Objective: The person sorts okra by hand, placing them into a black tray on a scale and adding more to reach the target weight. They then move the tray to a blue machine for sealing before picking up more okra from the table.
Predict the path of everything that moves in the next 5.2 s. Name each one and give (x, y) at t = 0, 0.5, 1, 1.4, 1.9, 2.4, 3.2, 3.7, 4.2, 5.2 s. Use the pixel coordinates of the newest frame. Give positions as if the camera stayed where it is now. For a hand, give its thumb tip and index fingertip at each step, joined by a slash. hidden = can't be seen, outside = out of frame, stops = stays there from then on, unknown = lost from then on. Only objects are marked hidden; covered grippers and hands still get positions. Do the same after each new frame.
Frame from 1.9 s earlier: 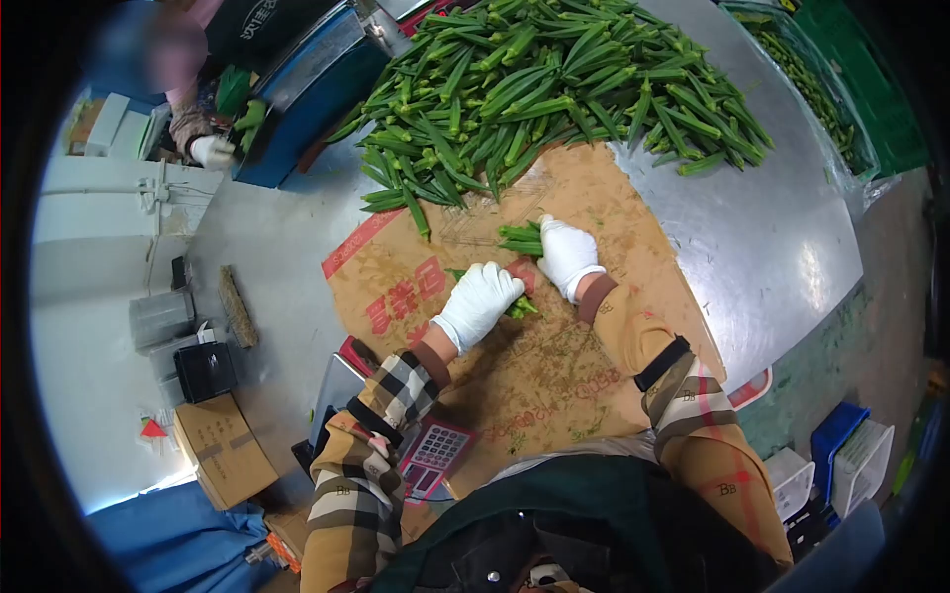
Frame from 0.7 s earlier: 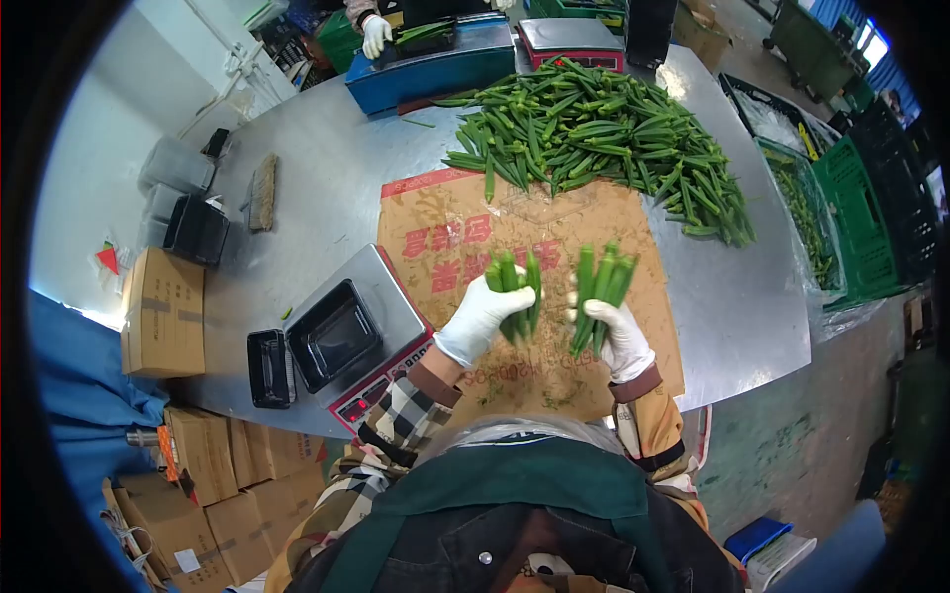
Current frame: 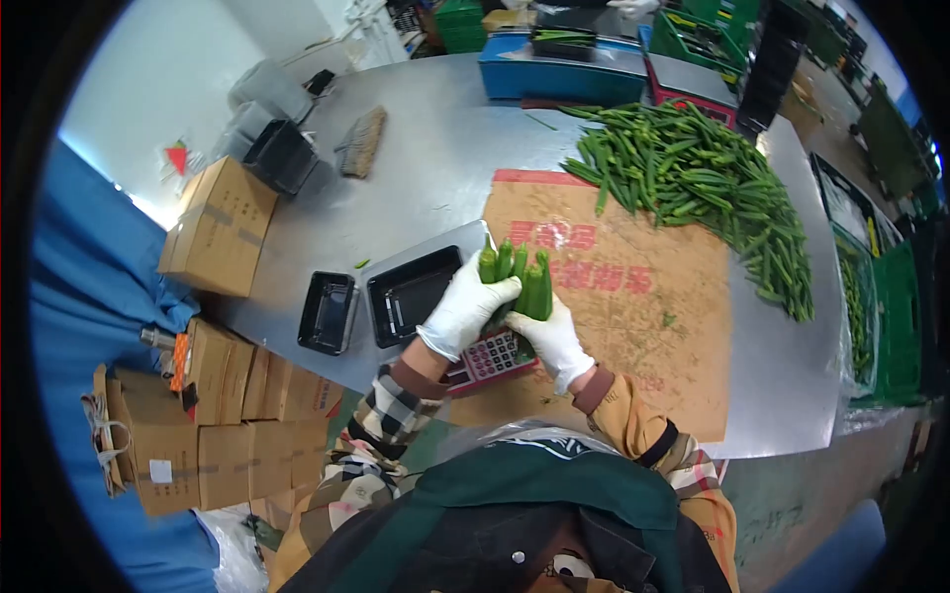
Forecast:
black plastic tray: (413, 295) (413, 295) (413, 295) (413, 295) (459, 296) (463, 280) (409, 191) (413, 188) stops
bunch of green okra: (500, 276) (420, 285) (420, 285) (420, 285) (458, 283) (465, 269) (414, 181) stops
bunch of green okra: (534, 292) (434, 306) (434, 306) (434, 306) (472, 306) (475, 293) (411, 193) (416, 190) stops
single okra pod: (603, 194) (603, 194) (603, 194) (603, 194) (603, 194) (510, 201) hidden hidden hidden hidden
loose heap of okra: hidden hidden hidden hidden hidden hidden (716, 216) (716, 216) (726, 237) (600, 330)
left hand: (521, 284)/(517, 255) (405, 268)/(413, 243) (328, 305)/(334, 300) (368, 308)/(367, 303) (413, 298)/(407, 285) (415, 276)/(418, 266) (394, 187)/(387, 189) (701, 137)/(702, 105) (764, 214)/(771, 178) (602, 332)/(638, 294)
right hand: (506, 316)/(514, 287) (449, 304)/(448, 301) (587, 342)/(577, 343) (587, 313)/(577, 314) (605, 201)/(609, 200) (524, 216)/(520, 197) (722, 295)/(725, 291) (819, 310)/(824, 323) (799, 245)/(797, 251) (654, 358)/(654, 303)

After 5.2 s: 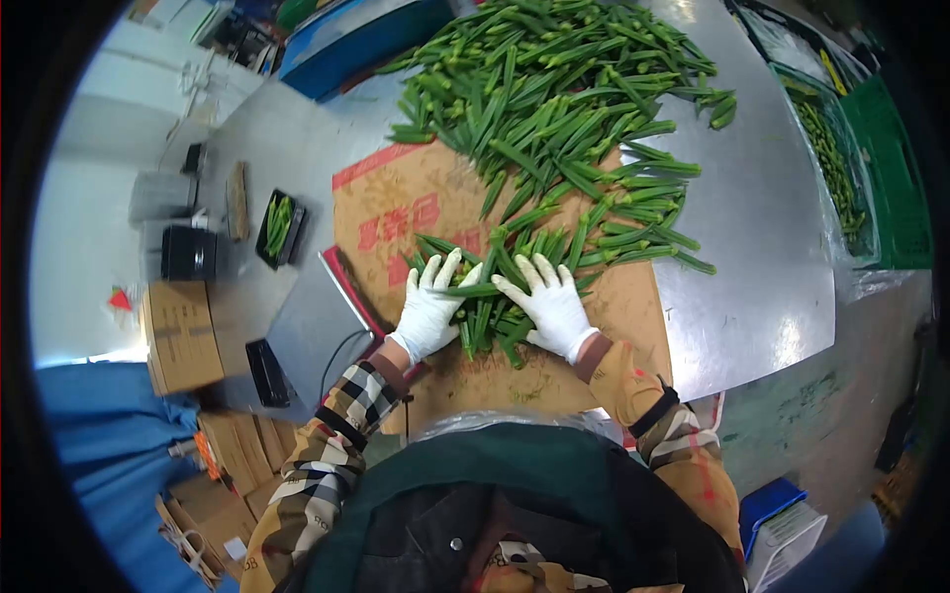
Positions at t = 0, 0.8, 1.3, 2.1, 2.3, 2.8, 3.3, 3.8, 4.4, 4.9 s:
black plastic tray: (266, 372) (266, 372) (266, 372) (283, 343) (290, 349) stops
handful of okra pods: hidden hidden hidden hidden hidden (449, 341) (466, 332) (431, 330) (455, 338) (431, 264)
handful of okra pods: hidden hidden hidden hidden (543, 328) (581, 322) (540, 340) (664, 404) (603, 347) (540, 360)
left hand: (461, 319)/(480, 267) (328, 355)/(308, 331) (284, 376)/(286, 376) (281, 386)/(275, 379) (296, 395)/(284, 380) (445, 316)/(443, 297) (469, 340)/(470, 325) (434, 348)/(436, 332) (451, 346)/(452, 338) (445, 283)/(438, 272)
right hand: (531, 329)/(498, 275) (479, 376)/(457, 341) (525, 388)/(523, 345) (528, 349)/(542, 325) (535, 336)/(551, 313) (571, 334)/(587, 312) (545, 356)/(542, 333) (652, 410)/(660, 400) (600, 363)/(610, 344) (538, 375)/(545, 358)

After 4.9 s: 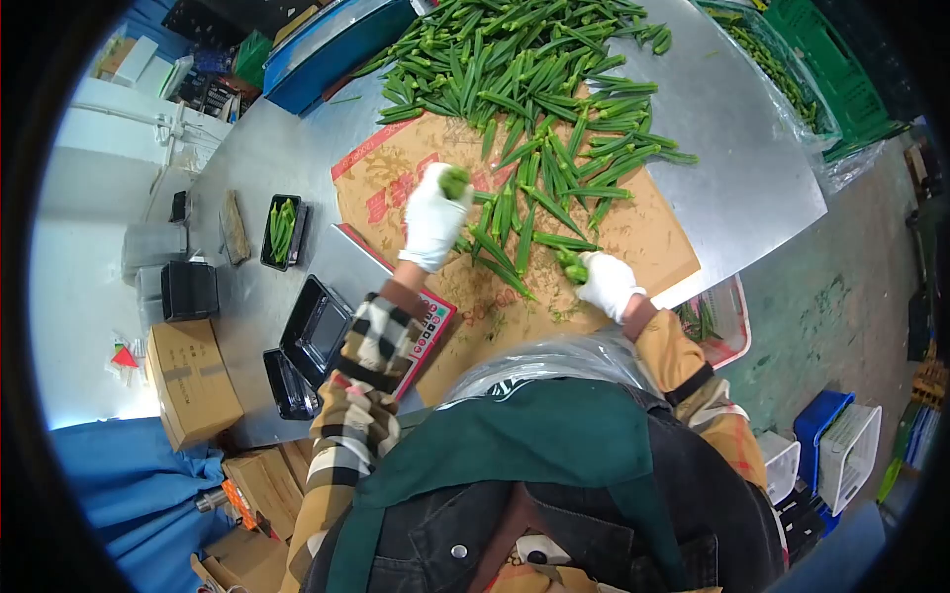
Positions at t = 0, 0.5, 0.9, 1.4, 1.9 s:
handful of okra pods: (453, 184) (479, 272) (459, 277) (534, 312) (457, 298)
handful of okra pods: (573, 267) (563, 238) (562, 274) (574, 269) (488, 283)
left hand: (470, 193)/(462, 183) (449, 243)/(468, 231) (478, 284)/(474, 276) (538, 334)/(539, 307) (446, 276)/(458, 259)
right hand: (576, 282)/(577, 264) (566, 254)/(575, 235) (551, 280)/(549, 268) (565, 274)/(561, 258) (468, 276)/(466, 267)

